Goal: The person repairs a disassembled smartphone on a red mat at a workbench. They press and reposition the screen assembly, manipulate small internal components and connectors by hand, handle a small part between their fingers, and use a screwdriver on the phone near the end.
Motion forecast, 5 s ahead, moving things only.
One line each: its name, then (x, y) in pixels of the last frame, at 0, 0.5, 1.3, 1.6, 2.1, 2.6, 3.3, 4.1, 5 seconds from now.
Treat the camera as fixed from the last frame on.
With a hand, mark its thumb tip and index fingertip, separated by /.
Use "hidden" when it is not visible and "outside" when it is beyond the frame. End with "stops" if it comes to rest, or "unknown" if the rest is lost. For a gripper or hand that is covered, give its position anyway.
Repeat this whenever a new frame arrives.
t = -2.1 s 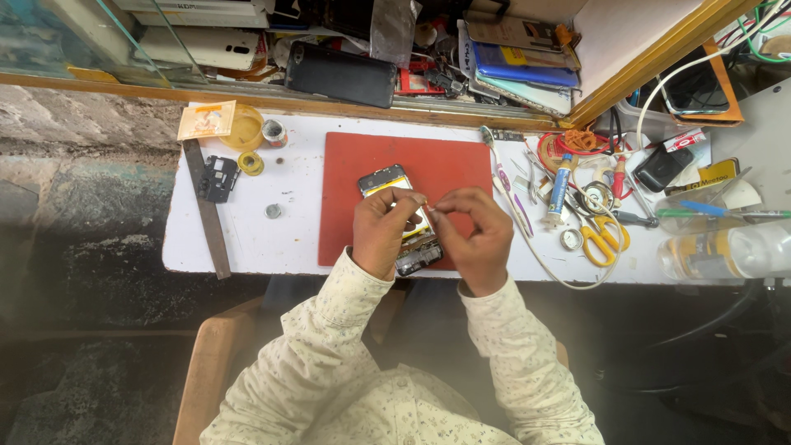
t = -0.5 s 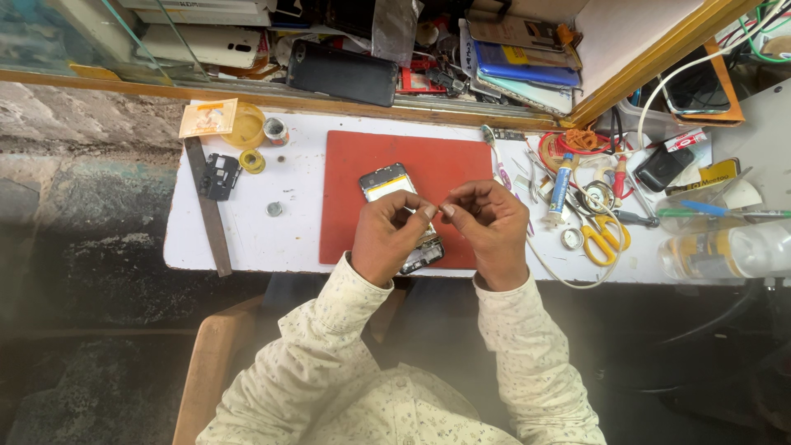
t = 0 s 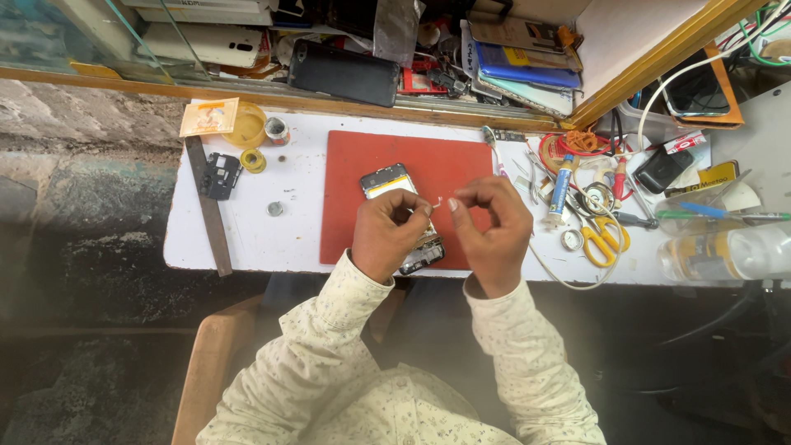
small orange flex piece: (436, 204) (438, 205) (440, 209) (436, 212) (430, 201) (425, 196) (413, 249) hidden hidden
left hand: (427, 210)/(428, 215) (434, 212)/(433, 212) (432, 218)/(434, 213) (430, 218)/(431, 217) (417, 210)/(422, 213) (413, 209)/(421, 212) (418, 245)/(444, 192) (413, 219)/(396, 152) (405, 186)/(389, 139)
right hand: (451, 206)/(458, 196) (446, 213)/(447, 202) (454, 212)/(452, 206) (461, 207)/(459, 202) (533, 197)/(533, 192) (564, 208)/(576, 211) (466, 238)/(460, 231) (417, 231)/(420, 221) (418, 170)/(420, 172)

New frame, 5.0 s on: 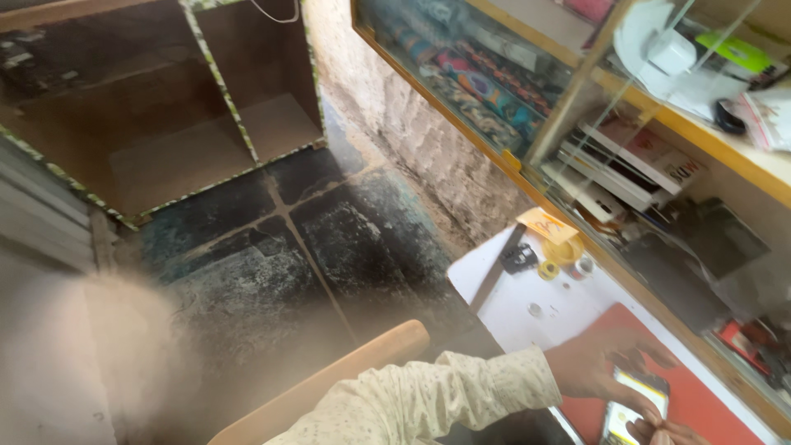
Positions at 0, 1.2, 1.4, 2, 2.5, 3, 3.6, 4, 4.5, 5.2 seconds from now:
left hand: (647, 412)/(660, 369) outside outside outside outside outside outside outside outside outside
right hand: (646, 408)/(644, 411) outside outside outside outside outside outside outside outside outside

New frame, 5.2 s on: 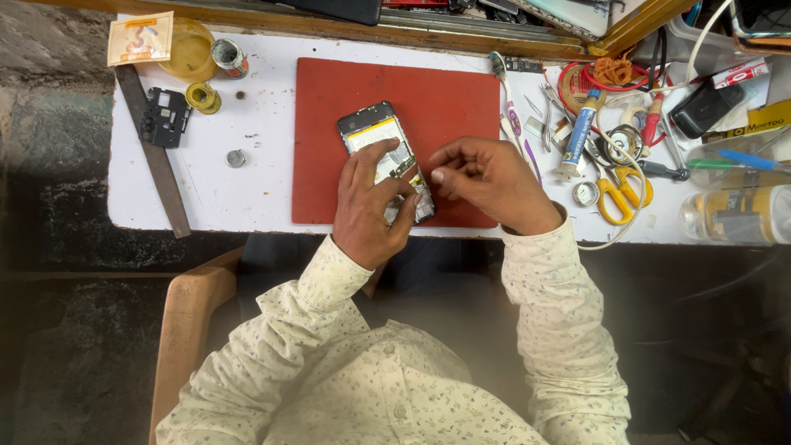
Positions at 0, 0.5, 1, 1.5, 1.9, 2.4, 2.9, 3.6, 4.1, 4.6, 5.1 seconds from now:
small orange flex piece: hidden hidden (460, 184) (438, 180) (428, 169) stops
narrow circuit board strip: (403, 168) (409, 172) (416, 177) (410, 182) (410, 182) (409, 183) (412, 183) (413, 179) (412, 173) stops
left hand: (414, 198)/(408, 195) (418, 200)/(412, 194) (425, 207)/(426, 183) (403, 204)/(419, 185) (406, 203)/(419, 185) (404, 211)/(418, 188) (410, 214)/(423, 190) (425, 208)/(424, 186) (416, 201)/(417, 181) (419, 194)/(420, 168) (414, 195)/(418, 176)
right hand: (440, 175)/(434, 166) (437, 189)/(436, 192) (478, 179)/(474, 181) (447, 174)/(448, 178) (438, 169)/(439, 172) stops

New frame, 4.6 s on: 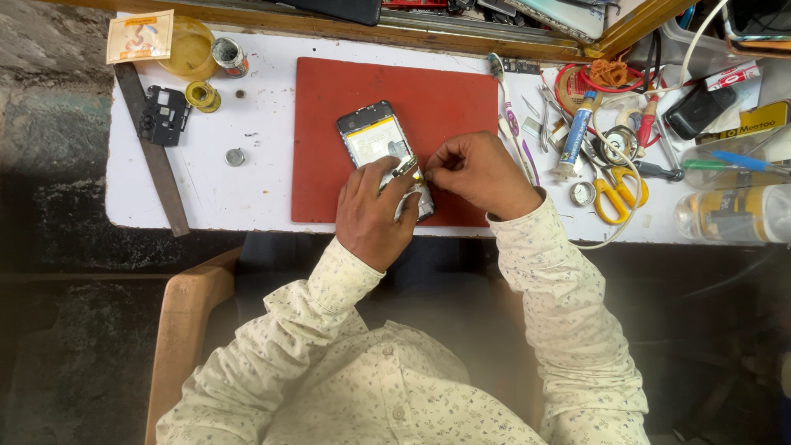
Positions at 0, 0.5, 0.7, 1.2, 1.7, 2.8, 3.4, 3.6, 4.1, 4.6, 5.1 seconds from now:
small orange flex piece: (419, 174) (418, 173) (418, 172) (421, 171) (452, 163) (437, 181) (440, 172) stops
narrow circuit board strip: (404, 171) (404, 176) (403, 176) (407, 177) (407, 172) (412, 170) (411, 156) stops
left hand: (413, 196)/(413, 171) (407, 197)/(412, 178) (406, 196)/(413, 173) (406, 199)/(420, 179) (406, 194)/(415, 175) (424, 182)/(429, 177) (435, 177)/(426, 165) (437, 177)/(427, 166) (428, 171)/(421, 165) stops
right hand: (433, 175)/(432, 175) (432, 175)/(430, 175) (432, 175)/(429, 175) (439, 175)/(433, 176) (472, 153)/(468, 156) (453, 173)/(442, 178) (449, 170)/(441, 178) (454, 168)/(440, 176) (457, 166)/(437, 172) (454, 163)/(436, 172) (451, 172)/(442, 161)

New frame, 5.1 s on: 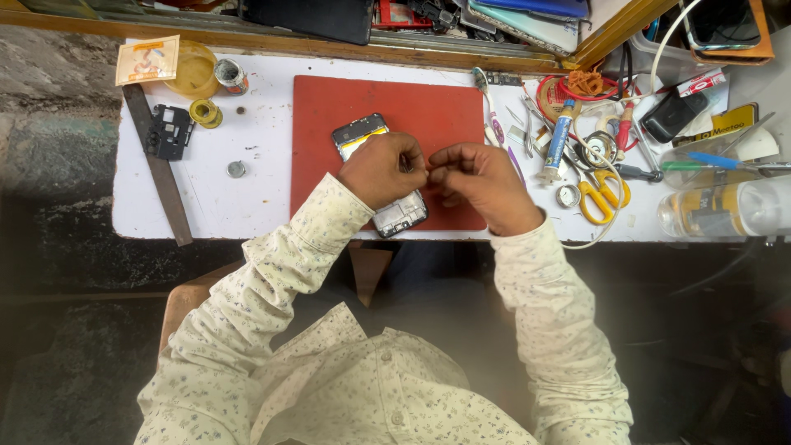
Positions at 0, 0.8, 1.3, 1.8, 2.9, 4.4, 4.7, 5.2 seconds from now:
right hand: (441, 176)/(433, 166) (425, 181)/(442, 164) (424, 184)/(441, 164) (424, 183)/(441, 163) (451, 189)/(467, 172) (431, 212)/(425, 199) (436, 212)/(428, 200) (437, 214)/(429, 201)

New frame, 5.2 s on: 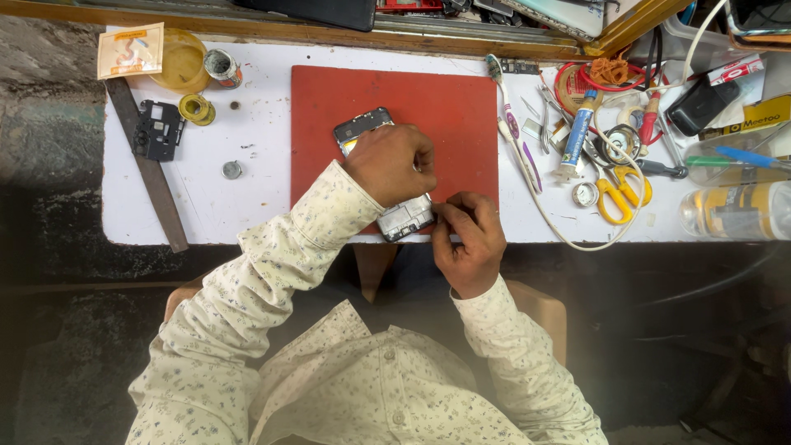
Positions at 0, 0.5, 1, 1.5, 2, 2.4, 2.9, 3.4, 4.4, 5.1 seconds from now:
blue glue tube: (576, 132) (576, 132) (576, 132) (576, 132) (576, 132) (576, 132) (580, 133) (547, 129) stops
white pen-shaped screwdriver: hidden hidden hidden hidden hidden hidden hidden hidden outside (739, 139)
thin metal tweezers: hidden hidden hidden hidden (592, 159) (662, 176) hidden hidden hidden hidden
right hand: (447, 217)/(439, 204) (438, 216)/(432, 203) (574, 147)/(583, 139) (578, 142)/(588, 133) (591, 163)/(599, 156) (667, 167)/(678, 156) (575, 161)/(587, 139) (553, 161)/(552, 148) (670, 123)/(679, 103) (771, 139)/(778, 136)

